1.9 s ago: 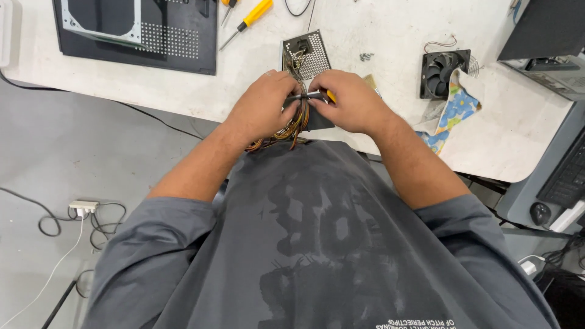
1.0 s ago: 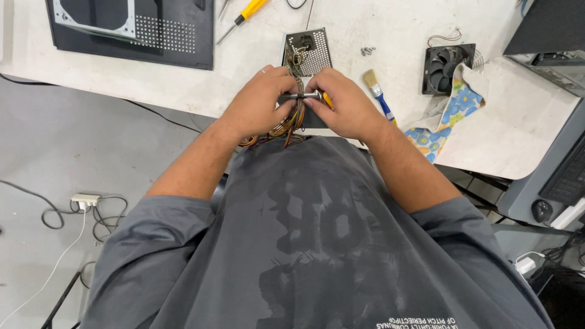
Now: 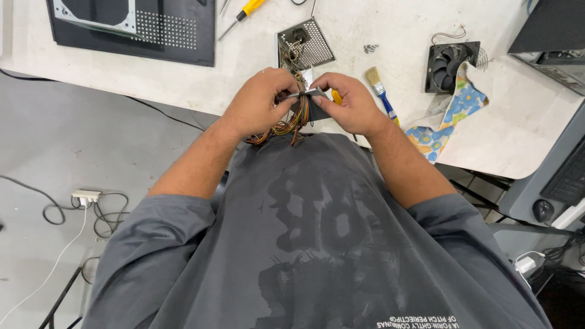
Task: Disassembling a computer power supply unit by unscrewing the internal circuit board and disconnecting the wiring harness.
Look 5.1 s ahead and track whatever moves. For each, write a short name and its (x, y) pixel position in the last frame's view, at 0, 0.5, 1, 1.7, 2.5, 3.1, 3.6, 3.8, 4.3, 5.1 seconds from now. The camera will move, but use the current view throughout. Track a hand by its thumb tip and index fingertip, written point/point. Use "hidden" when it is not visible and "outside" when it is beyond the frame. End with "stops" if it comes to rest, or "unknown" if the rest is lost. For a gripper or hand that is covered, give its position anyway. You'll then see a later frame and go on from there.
perforated metal power supply casing: (304, 73) (310, 72) (310, 75) (302, 74) (306, 75) (306, 66) (307, 64) stops
yellow-handled screwdriver: (337, 98) (331, 100) (325, 103) (323, 101) (325, 104) (335, 96) (333, 93) (334, 93) (340, 94) (339, 96)
left hand: (295, 100)/(296, 94) (296, 106)/(296, 99) (297, 108)/(295, 103) (291, 104)/(288, 103) (294, 107)/(292, 104) (293, 93)/(293, 88) (295, 89)/(297, 88) (297, 89)/(297, 88) (298, 93)/(296, 89) (296, 87)/(296, 83)
right hand: (314, 96)/(310, 91) (307, 105)/(308, 96) (309, 106)/(309, 97) (303, 100)/(303, 91) (309, 107)/(309, 99) (311, 93)/(311, 87) (310, 88)/(308, 86) (312, 87)/(309, 83) (317, 89)/(317, 86) (317, 90)/(316, 87)

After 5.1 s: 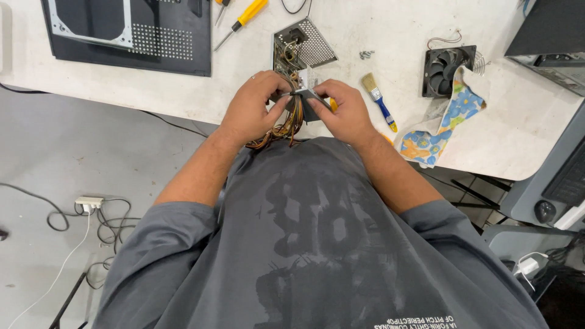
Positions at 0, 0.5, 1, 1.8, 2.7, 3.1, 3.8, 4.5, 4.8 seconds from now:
left hand: (289, 97)/(290, 92) (290, 98)/(290, 94) (295, 94)/(294, 90) (289, 98)/(292, 93) (296, 96)/(297, 92) (296, 94)/(295, 93) (303, 93)/(301, 91) stops

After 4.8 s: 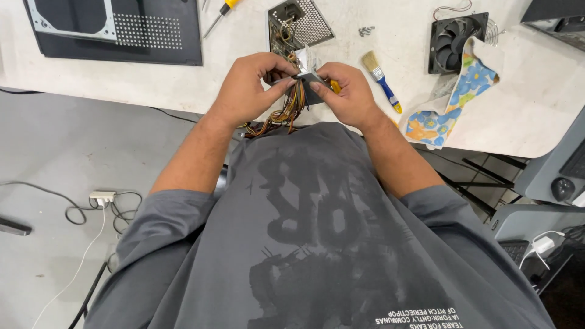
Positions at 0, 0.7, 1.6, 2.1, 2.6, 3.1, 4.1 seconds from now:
perforated metal power supply casing: (296, 55) (301, 47) (299, 45) (299, 63) (303, 65) (302, 60) (303, 60)
power supply circuit board: (292, 55) (292, 43) (289, 36) hidden hidden hidden hidden
bundle of multicolored wires: (290, 108) (293, 104) (288, 100) (287, 103) (290, 96) (296, 91) (299, 94)
yellow-handled screwdriver: (335, 87) (339, 82) (336, 78) (330, 81) (335, 83) (339, 71) (333, 77)
left hand: (293, 80)/(296, 75) (293, 75)/(297, 72) (291, 64)/(298, 57) (287, 73)/(293, 70) (286, 67)/(296, 64) (295, 65)/(297, 64) (298, 69)/(295, 74)
right hand: (312, 83)/(311, 84) (315, 76)/(317, 79) (312, 71)/(311, 72) (306, 78)/(306, 71) (315, 74)/(317, 73) (317, 65)/(315, 49) (314, 72)/(313, 70)

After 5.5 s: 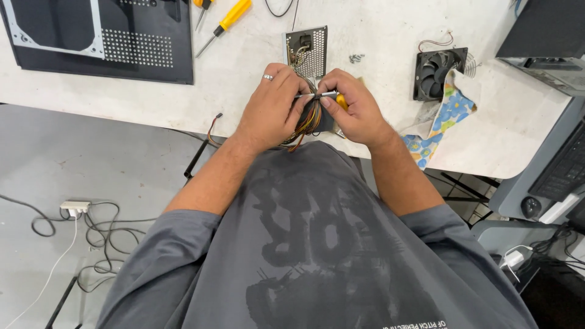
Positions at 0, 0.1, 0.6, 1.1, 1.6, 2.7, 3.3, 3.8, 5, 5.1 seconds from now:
bundle of multicolored wires: (308, 119) (307, 119) (307, 119) (306, 119) (308, 121) (298, 127) (286, 133) (278, 130) (273, 101) (268, 102)
yellow-handled screwdriver: (343, 102) (341, 102) (341, 102) (342, 103) (344, 103) (344, 100) (333, 95) (322, 91) (317, 95) (313, 95)
left hand: (309, 95)/(305, 95) (308, 96)/(303, 95) (306, 96)/(302, 96) (304, 96)/(301, 95) (307, 97)/(303, 95) (304, 98)/(305, 91) (295, 95)/(291, 96) (282, 87)/(282, 82) (279, 96)/(275, 79) (276, 91)/(273, 82)
right hand: (322, 96)/(319, 94) (320, 98)/(317, 95) (319, 97)/(315, 94) (318, 100)/(316, 94) (318, 101)/(320, 97) (316, 93)/(313, 89) (306, 89)/(308, 82) (298, 81)/(298, 77) (297, 83)/(293, 87) (294, 84)/(290, 89)

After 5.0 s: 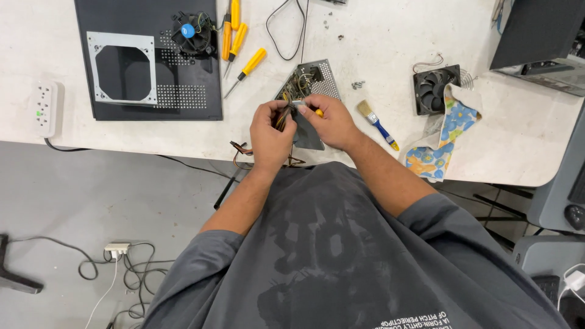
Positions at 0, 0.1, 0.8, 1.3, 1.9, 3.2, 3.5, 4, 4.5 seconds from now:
perforated metal power supply casing: (308, 102) (307, 103) (312, 106) (311, 108) (312, 111) (314, 113) stops
power supply circuit board: (298, 91) (297, 92) (301, 95) (301, 97) (303, 108) (311, 116) (312, 116) (316, 114) (316, 112)
bundle of multicolored wires: (282, 121) (278, 121) (276, 124) (275, 123) (276, 119) (276, 113) (277, 110) (282, 102) (285, 104)
yellow-handled screwdriver: (319, 113) (316, 114) (317, 116) (313, 119) (302, 137) (345, 146) (343, 144) (340, 142) (339, 139)
left hand: (287, 116)/(283, 103) (284, 112)/(281, 105) (285, 124)/(277, 113) (279, 127)/(274, 114) (278, 123)/(273, 115) (284, 115)/(275, 111) (286, 113)/(276, 116) (293, 102)/(281, 109) (292, 114)/(279, 107)
right hand: (301, 105)/(298, 109) (299, 107)/(297, 111) (297, 110)/(299, 117) (293, 112)/(297, 118) (287, 133)/(290, 129) (329, 145)/(334, 127) (316, 144)/(331, 123) (320, 139)/(333, 121) (320, 133)/(335, 116)

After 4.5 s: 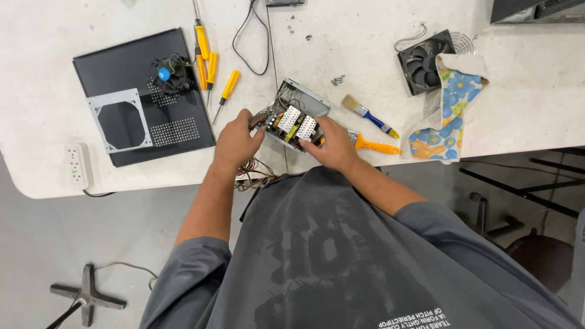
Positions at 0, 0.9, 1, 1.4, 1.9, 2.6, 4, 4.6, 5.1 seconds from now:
power supply circuit board: (292, 121) (294, 117) (293, 116) (295, 117) (292, 117) (296, 104) (299, 104) (298, 117) (299, 114)
bundle of multicolored wires: (257, 121) (260, 125) (260, 124) (261, 123) (256, 111) (248, 131) (236, 92) (234, 113) (236, 112)
yellow-handled screwdriver: (323, 141) (329, 131) (329, 129) (333, 127) (341, 145) (336, 130) (343, 126) (347, 135) (350, 136)
left hand: (265, 129)/(253, 125) (275, 139)/(257, 128) (276, 139)/(257, 127) (271, 134)/(256, 127) (264, 114)/(257, 110) (266, 92)/(258, 83) (289, 104)/(280, 83) (287, 127)/(268, 102) (290, 126)/(268, 91)
right hand: (301, 140)/(315, 118) (305, 132)/(315, 112) (306, 131)/(315, 112) (311, 126)/(319, 111) (314, 114)/(317, 110) (318, 96)/(314, 105) (315, 96)/(324, 104) (315, 105)/(321, 108) (321, 98)/(324, 101)

